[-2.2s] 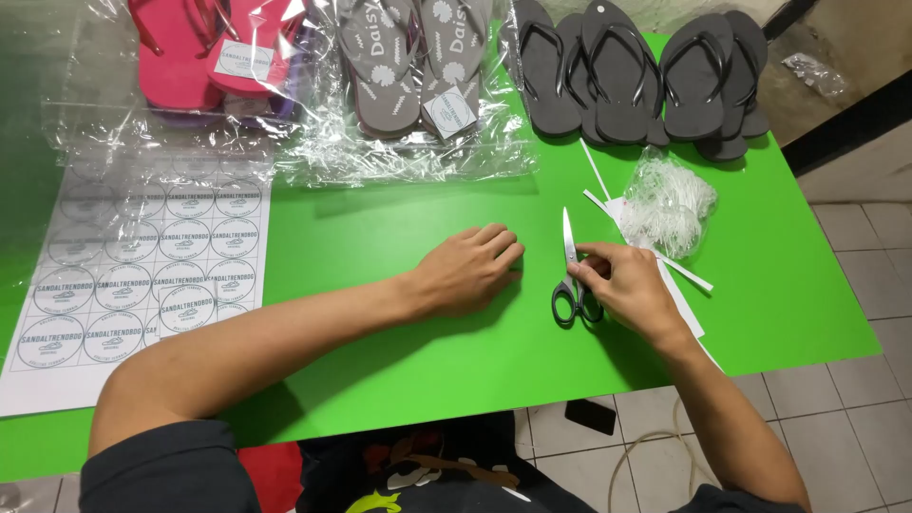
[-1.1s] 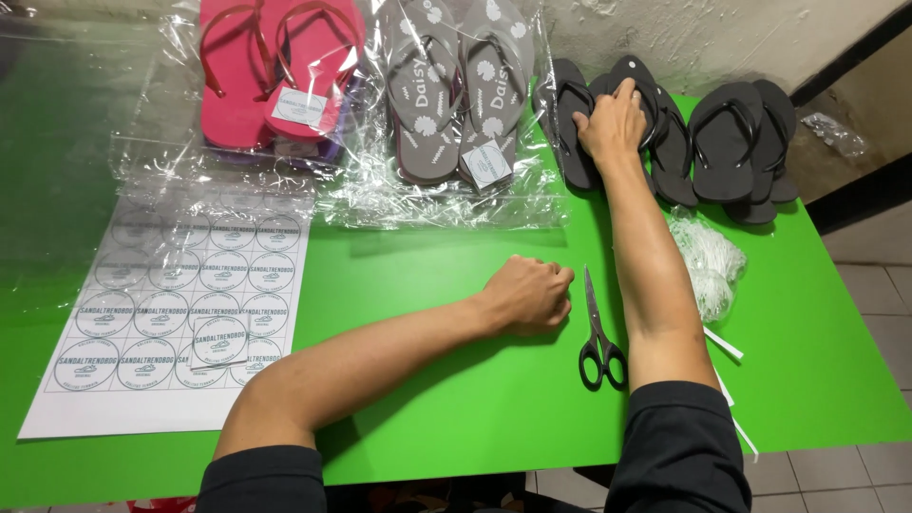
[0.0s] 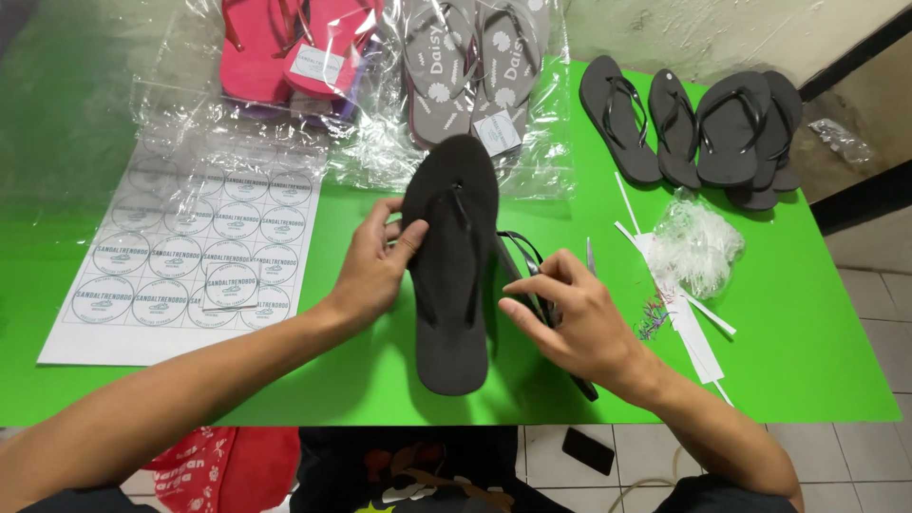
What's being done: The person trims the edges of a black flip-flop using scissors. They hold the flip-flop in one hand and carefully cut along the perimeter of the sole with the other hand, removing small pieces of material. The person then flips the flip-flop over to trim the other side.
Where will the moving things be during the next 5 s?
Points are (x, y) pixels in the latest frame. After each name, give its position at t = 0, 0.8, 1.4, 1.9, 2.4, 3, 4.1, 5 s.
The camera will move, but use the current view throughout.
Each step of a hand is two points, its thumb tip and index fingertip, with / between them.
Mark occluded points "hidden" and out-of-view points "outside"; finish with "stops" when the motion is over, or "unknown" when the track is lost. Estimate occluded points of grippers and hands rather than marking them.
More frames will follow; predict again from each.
black flip-flop without sticker: (452, 264) (425, 279) (397, 284) (388, 278) (375, 241) (379, 217) (403, 220) (435, 220)
black flip-flop with round size sticker: (542, 306) (455, 315) stops
left hand: (422, 224)/(425, 204) (404, 234)/(412, 208) (394, 243)/(411, 223) (405, 258)/(400, 198) (379, 235)/(370, 177) (388, 222)/(365, 194) (384, 231)/(384, 206) (415, 281)/(427, 213)
right hand: (506, 301)/(508, 289) (444, 290)/(455, 249) (416, 290)/(430, 194) (419, 288)/(431, 201) (424, 372)/(402, 349) (388, 382)/(370, 298) (402, 316)/(445, 210) (477, 252)/(474, 203)

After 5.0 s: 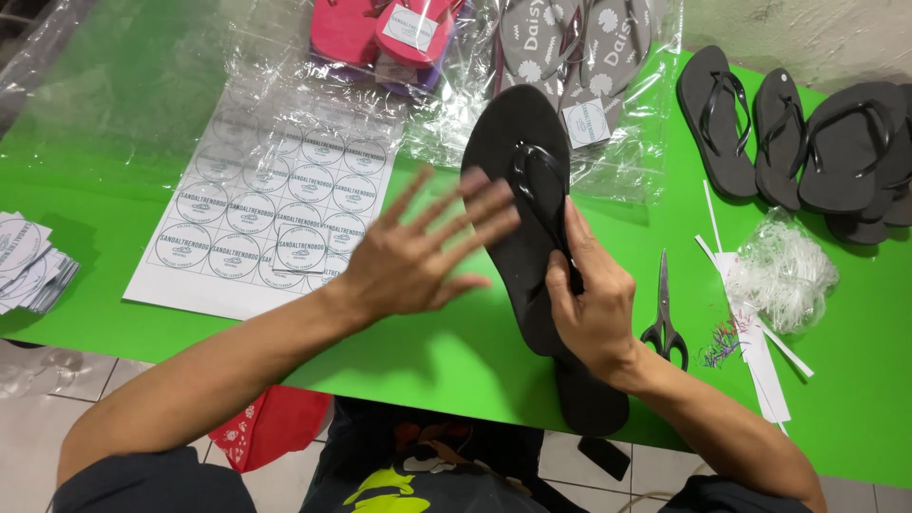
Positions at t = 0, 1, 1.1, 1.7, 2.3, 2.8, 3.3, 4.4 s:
black flip-flop without sticker: (530, 221) (532, 219) (535, 216) (538, 213) (533, 223) (500, 262) (510, 272) (471, 318)
left hand: (496, 281)/(520, 210) (504, 330)/(546, 262) (497, 308)/(536, 239) (504, 333)/(545, 270) (491, 325)/(540, 271) (458, 233)/(437, 119) (484, 293)/(516, 207) (470, 257)/(465, 168)
right hand: (559, 255)/(566, 204) (554, 251)/(568, 198) (556, 249)/(575, 194) (556, 246)/(575, 196) (550, 257)/(569, 202) (533, 290)/(535, 244) (537, 295)/(534, 249) (505, 357)/(474, 283)

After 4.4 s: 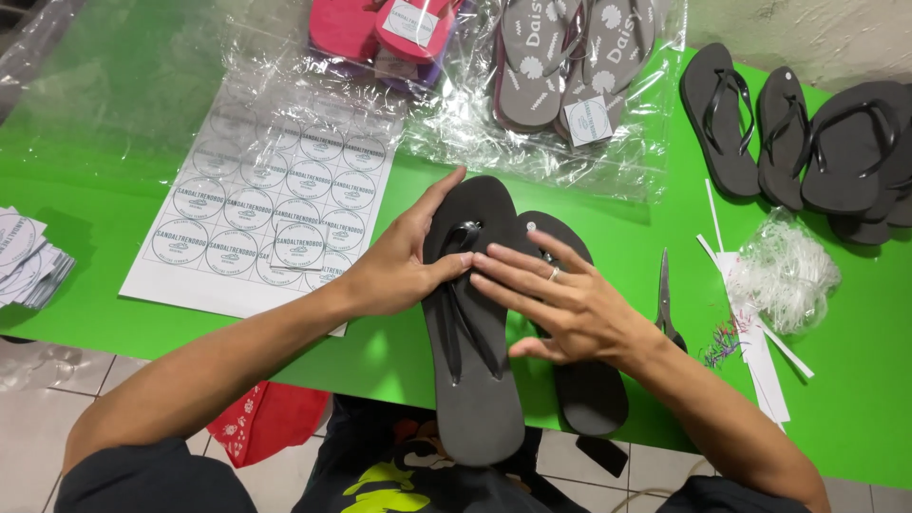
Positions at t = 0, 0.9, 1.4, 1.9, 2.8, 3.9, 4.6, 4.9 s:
black flip-flop without sticker: (472, 316) (462, 296) (443, 250) (436, 297) (424, 291) stops
black flip-flop with round size sticker: (577, 325) (577, 325) (577, 325) (574, 325) (497, 164) (505, 214) (496, 250) (498, 252)
left hand: (471, 255)/(467, 165) (483, 233)/(475, 160) (437, 180)/(413, 119) (472, 240)/(446, 177) (478, 237)/(477, 191) (495, 259)/(482, 212) (473, 243)/(486, 246) (481, 243)/(495, 246)
right hand: (506, 356)/(475, 281) (488, 314)/(479, 253) (483, 417)/(462, 404) (557, 268)/(537, 250) (491, 296)/(490, 230) (487, 316)/(479, 287) (573, 225)/(588, 152) (521, 302)/(518, 228)

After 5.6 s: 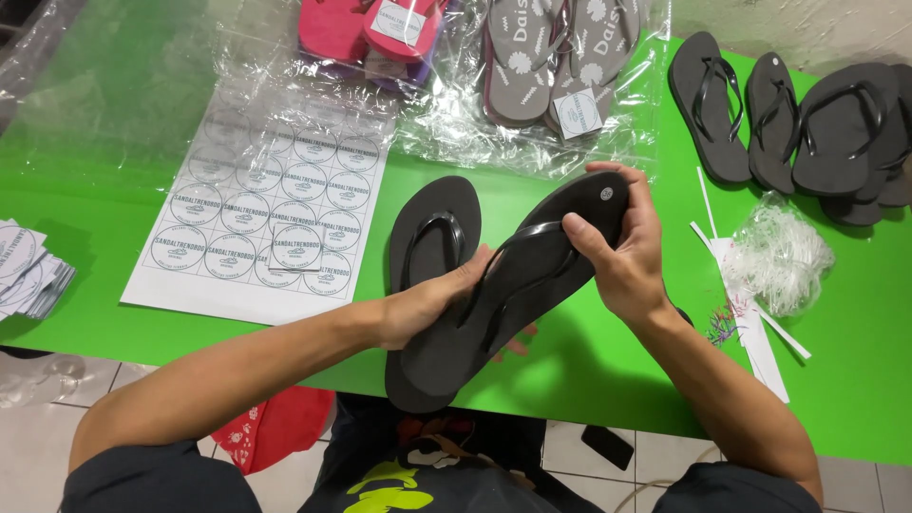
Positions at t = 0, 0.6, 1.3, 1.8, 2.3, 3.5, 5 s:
black flip-flop with round size sticker: (516, 282) (501, 260) (505, 259) (505, 325) (532, 369) (521, 295) (543, 297)
left hand: (496, 253)/(543, 290) (509, 305)/(509, 304) (476, 260)/(481, 261) (466, 242)/(478, 177) (513, 300)/(549, 211) (552, 163)/(558, 169) (533, 302)/(556, 208)
right hand: (565, 218)/(589, 165) (496, 334)/(485, 299) (535, 277)/(525, 282) (551, 337)/(536, 337) (588, 390)/(567, 375) (550, 362)/(548, 326) (582, 243)/(602, 194)

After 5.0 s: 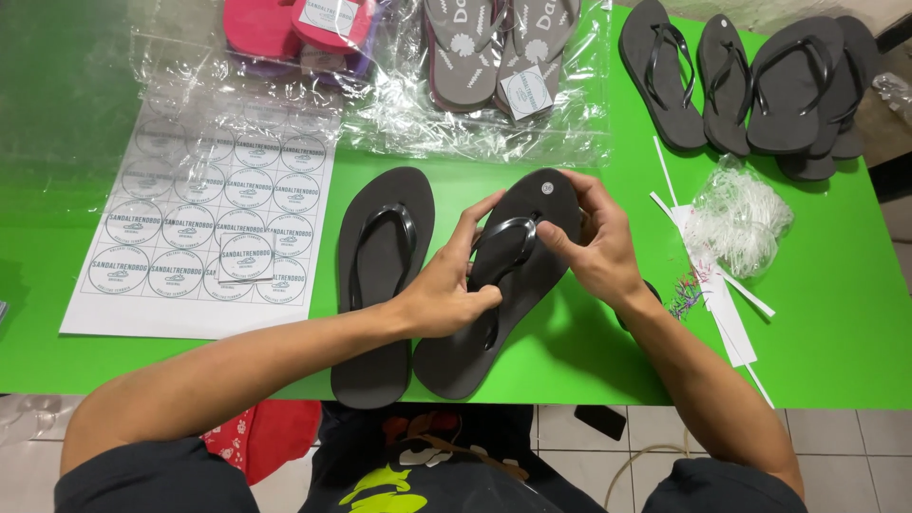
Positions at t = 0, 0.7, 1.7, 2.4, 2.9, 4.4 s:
black flip-flop with round size sticker: (502, 282) (499, 290) (500, 292) (497, 292) (493, 287) (476, 227)
left hand: (490, 288)/(504, 190) (485, 294)/(504, 204) (491, 301)/(511, 210) (492, 296)/(511, 203) (487, 293)/(502, 201) (467, 224)/(417, 140)
right hand: (537, 224)/(553, 172) (541, 223)/(548, 172) (540, 219)/(536, 184) (546, 223)/(541, 167) (571, 195)/(562, 157) (519, 352)/(519, 340)

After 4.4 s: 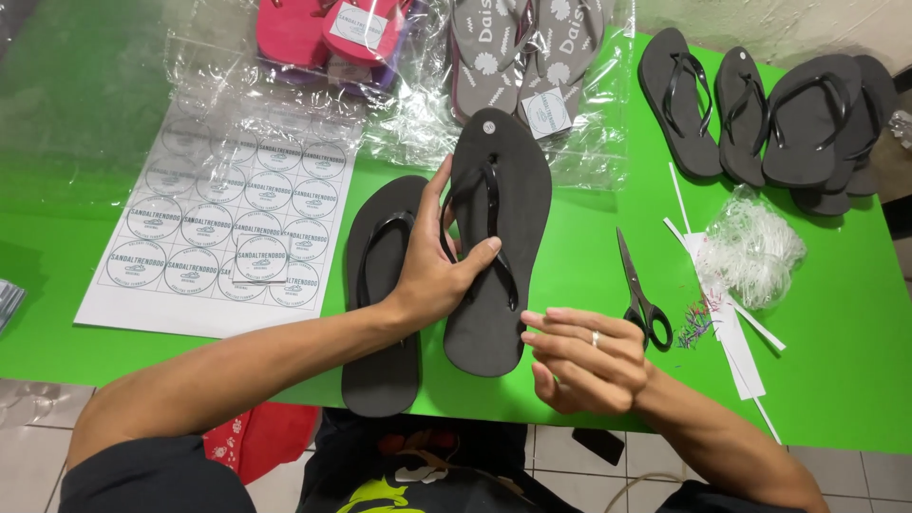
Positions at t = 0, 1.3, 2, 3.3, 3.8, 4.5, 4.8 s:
black flip-flop with round size sticker: (494, 242) (498, 275) (496, 253) (434, 256) (448, 283) (399, 222) (416, 178)
black-handled scissors: (638, 299) (638, 299) (638, 299) (638, 319) (625, 334) (542, 348) (535, 330)
left hand: (485, 239)/(442, 153) (517, 263)/(514, 208) (497, 245)/(508, 204) (447, 334)/(455, 298) (459, 351)/(469, 309) (447, 311)/(461, 294) (453, 260)/(470, 242)
right hand: (533, 371)/(533, 359) (611, 275)/(588, 239) (479, 442)/(515, 365) (645, 341)/(656, 322) (646, 370)/(631, 326) (526, 391)/(540, 350) (512, 391)/(531, 348)

